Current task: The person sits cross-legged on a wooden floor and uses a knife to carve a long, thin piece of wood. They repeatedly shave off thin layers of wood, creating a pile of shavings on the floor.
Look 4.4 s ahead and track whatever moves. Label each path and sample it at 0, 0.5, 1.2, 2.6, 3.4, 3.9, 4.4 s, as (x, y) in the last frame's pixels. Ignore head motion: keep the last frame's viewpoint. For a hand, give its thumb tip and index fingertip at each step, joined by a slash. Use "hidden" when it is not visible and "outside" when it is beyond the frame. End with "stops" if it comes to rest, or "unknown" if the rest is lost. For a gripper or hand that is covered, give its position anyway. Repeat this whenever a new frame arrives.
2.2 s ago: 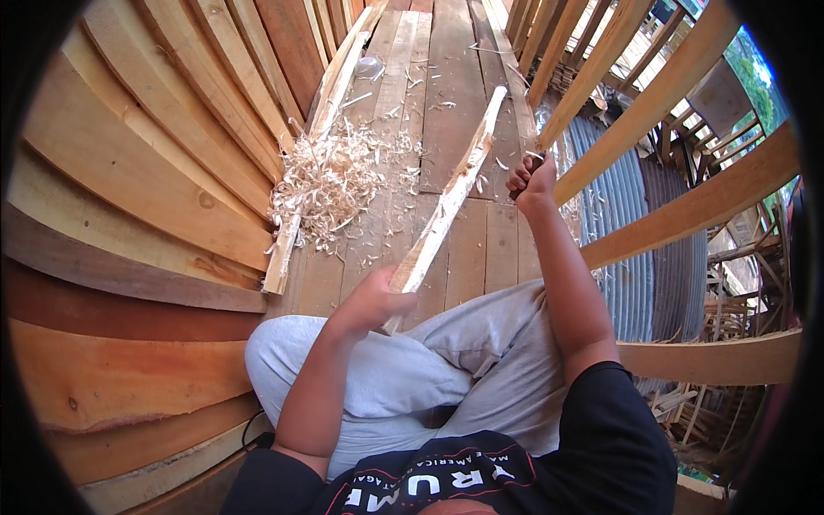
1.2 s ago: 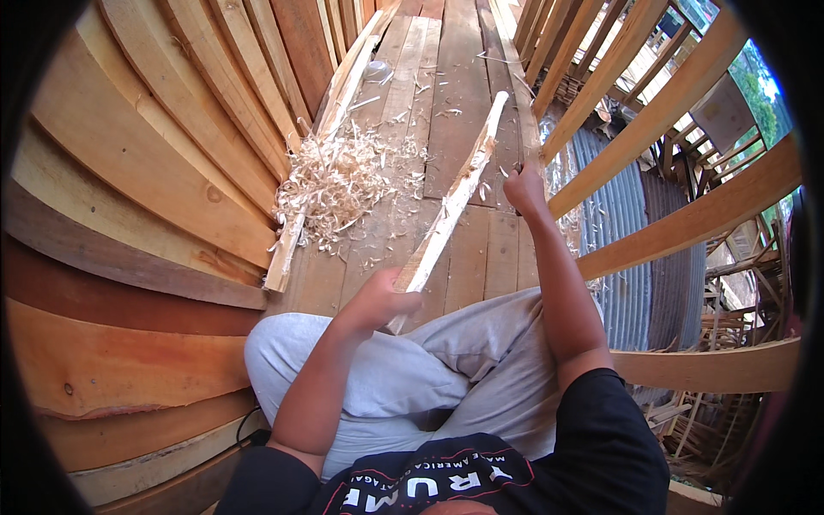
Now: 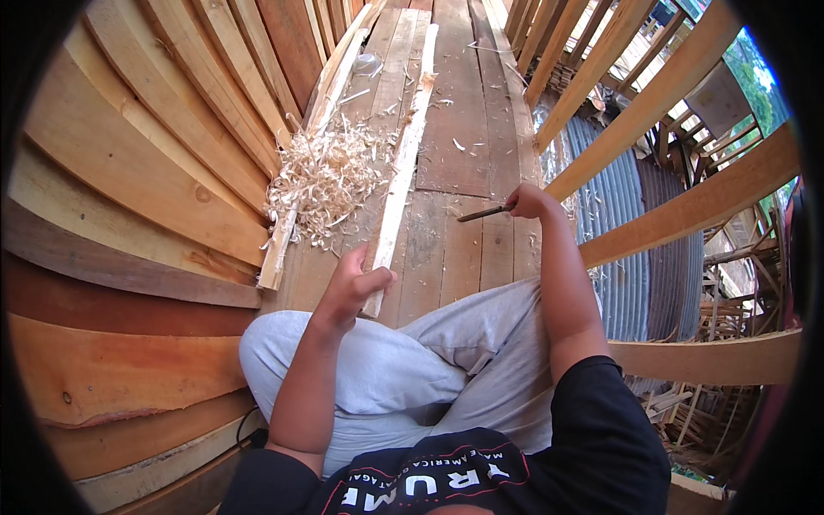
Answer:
long pale carved wooden stick: (408, 152) (401, 156) (401, 158) (409, 155) (433, 181) (430, 185) (426, 180)
carving knife: (493, 210) (454, 250) (434, 213) (495, 166) (429, 198) (409, 224) (413, 220)
left hand: (394, 274)/(395, 261) (388, 273)/(388, 263) (387, 273)/(385, 263) (394, 271)/(392, 254) (397, 248)/(407, 265) (390, 250)/(399, 270) (386, 248)/(399, 271)
right hand: (512, 211)/(508, 206) (469, 237)/(464, 235) (447, 218)/(444, 211) (494, 171)/(497, 171) (448, 202)/(458, 212) (432, 208)/(442, 223) (431, 208)/(442, 225)

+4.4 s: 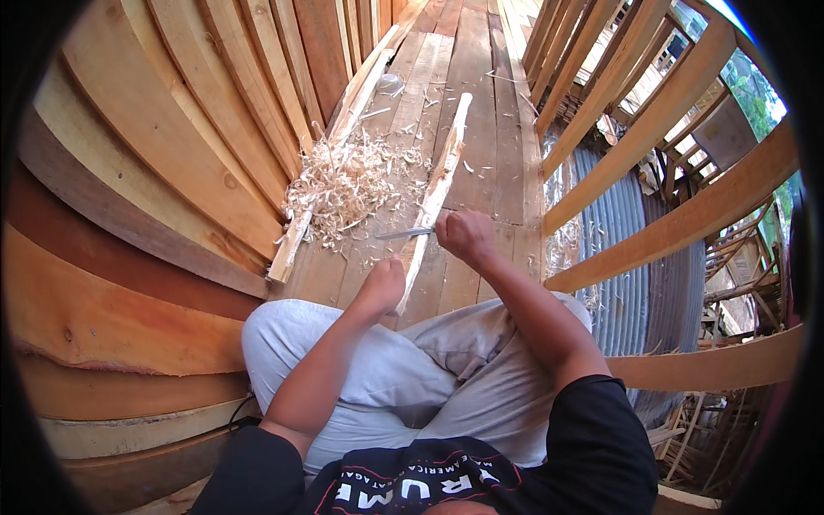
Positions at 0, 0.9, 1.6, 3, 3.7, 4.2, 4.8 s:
carving knife: (420, 232) (419, 213) (439, 190) (428, 211) (417, 205) (432, 207) (421, 199)
left hand: (393, 255)/(403, 278) (399, 254)/(411, 277) (392, 255)/(401, 279) (390, 256)/(394, 278) (388, 256)/(391, 276) stops
right hand: (437, 222)/(446, 239) (441, 200)/(452, 224) (446, 193)/(458, 217) (426, 207)/(448, 233) (424, 211)/(446, 236) (432, 203)/(448, 234) (431, 201)/(447, 235)

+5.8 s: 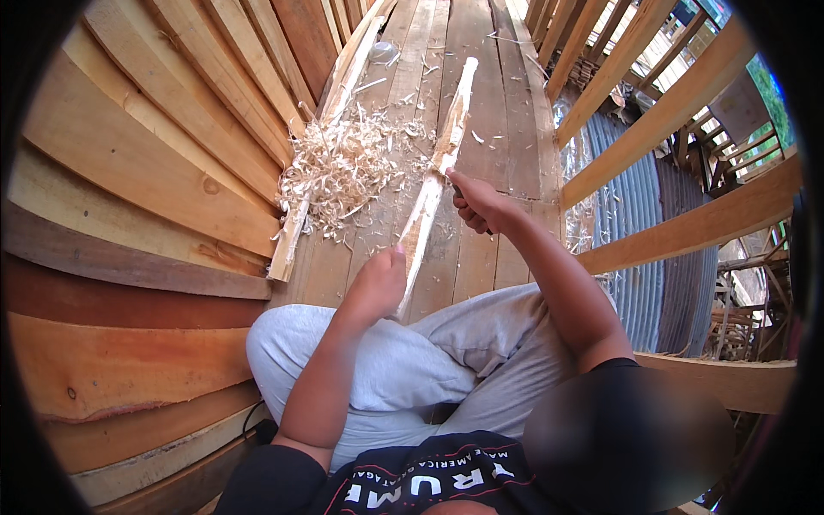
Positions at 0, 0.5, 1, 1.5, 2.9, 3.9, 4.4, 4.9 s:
long pale carved wooden stick: (436, 178) (434, 179) (437, 181) (436, 181) (446, 183) stops
carving knife: (448, 176) (437, 166) (442, 164) (442, 160) (450, 158) (459, 164) stops
left hand: (397, 247)/(400, 268) (398, 246)/(396, 265) (402, 249)/(401, 265) (400, 254)/(398, 269) (409, 252)/(417, 261) (410, 256)/(412, 273) stops
right hand: (448, 172)/(470, 204) (447, 170)/(468, 206) (444, 173)/(471, 198) (450, 164)/(475, 197) (456, 166)/(479, 184) (455, 162)/(481, 190) (472, 160)/(493, 190) (484, 171)/(488, 173)

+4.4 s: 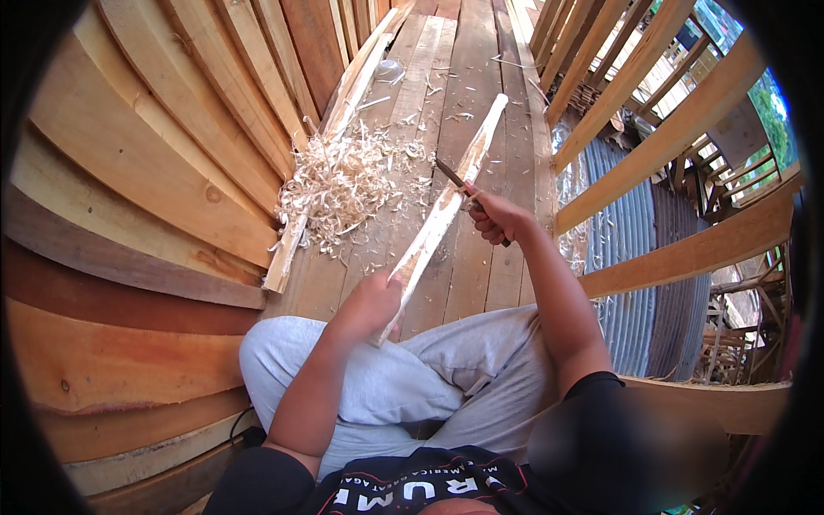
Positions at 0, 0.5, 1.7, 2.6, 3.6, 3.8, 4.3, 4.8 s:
long pale carved wooden stick: (447, 207) (443, 209) (445, 206) (445, 201) (445, 201) (441, 196) (437, 197) (428, 199)
carving knife: (460, 183) (458, 183) (482, 174) (347, 105) (439, 218) (437, 213) (421, 238) (410, 233)
left hand: (397, 276)/(399, 292) (396, 274)/(399, 292) (403, 274)/(395, 295) (411, 263)/(408, 289) (405, 253)/(419, 280) (402, 249)/(413, 278) (397, 253)/(412, 279) (392, 258)/(404, 287)
right hand: (468, 183)/(487, 214) (479, 195)/(483, 197) (492, 177)/(498, 200) (377, 108)/(373, 100) (466, 211)/(479, 230) (463, 201)/(476, 221) (450, 219)/(464, 239) (445, 213)/(459, 236)

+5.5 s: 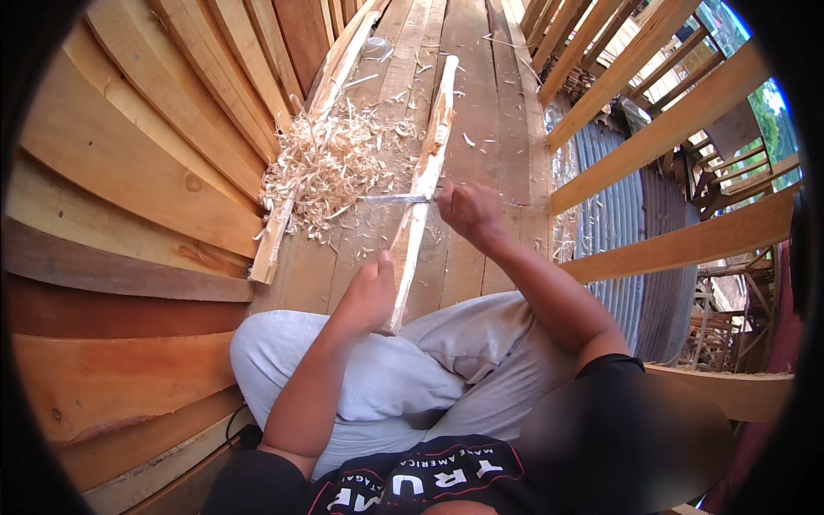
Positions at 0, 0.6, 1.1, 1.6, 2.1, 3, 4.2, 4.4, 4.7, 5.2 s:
long pale carved wooden stick: (426, 180) (426, 183) (431, 181) (427, 178) (426, 177) (423, 174) (425, 182) (422, 179) (427, 185) (444, 198)
carving knife: (412, 198) (412, 215) (426, 190) (419, 183) (420, 186) (418, 186) (418, 183) (419, 183) (426, 167) (448, 157)
left hand: (382, 246)/(397, 275) (389, 251)/(401, 280) (393, 255)/(407, 285) (390, 255)/(402, 279) (390, 254)/(401, 281) (386, 251)/(389, 266) (392, 234)/(407, 262) (391, 233)/(408, 262) (396, 239)/(411, 269) (408, 248)/(418, 271)
right hand: (436, 196)/(452, 218) (444, 190)/(454, 209) (450, 182)/(458, 201) (440, 181)/(452, 209) (452, 177)/(460, 201) (448, 190)/(453, 217) (452, 185)/(451, 204) (451, 173)/(456, 197) (460, 162)/(466, 188) (465, 162)/(469, 172)

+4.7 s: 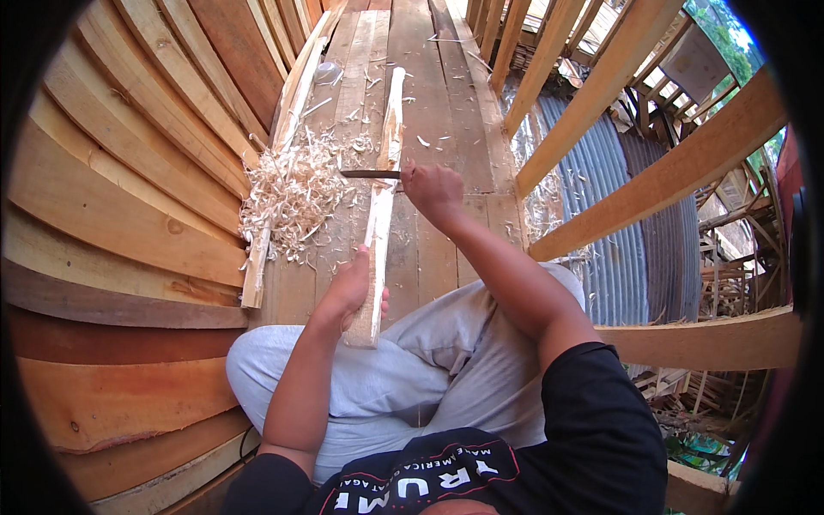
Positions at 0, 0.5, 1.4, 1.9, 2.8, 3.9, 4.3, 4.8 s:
long pale carved wooden stick: (384, 191) (400, 200) (392, 199) (393, 199) (395, 198) (389, 207) (393, 193) (395, 192)
carving knife: (385, 174) (404, 161) (408, 186) (398, 172) (403, 168) (262, 120) (288, 127) (271, 125)
left hand: (363, 245)/(384, 271) (373, 252)/(390, 273) (365, 249)/(381, 273) (368, 245)/(385, 270) (370, 245)/(385, 270) (372, 240)/(392, 262) (377, 235)/(396, 258) (376, 235)/(397, 256)
right hand: (415, 163)/(427, 186) (419, 161)/(427, 171) (404, 180)/(435, 202) (405, 184)/(432, 191) (413, 172)/(435, 194) (265, 142)/(295, 125) (322, 124)/(311, 119) (295, 116)/(294, 110)

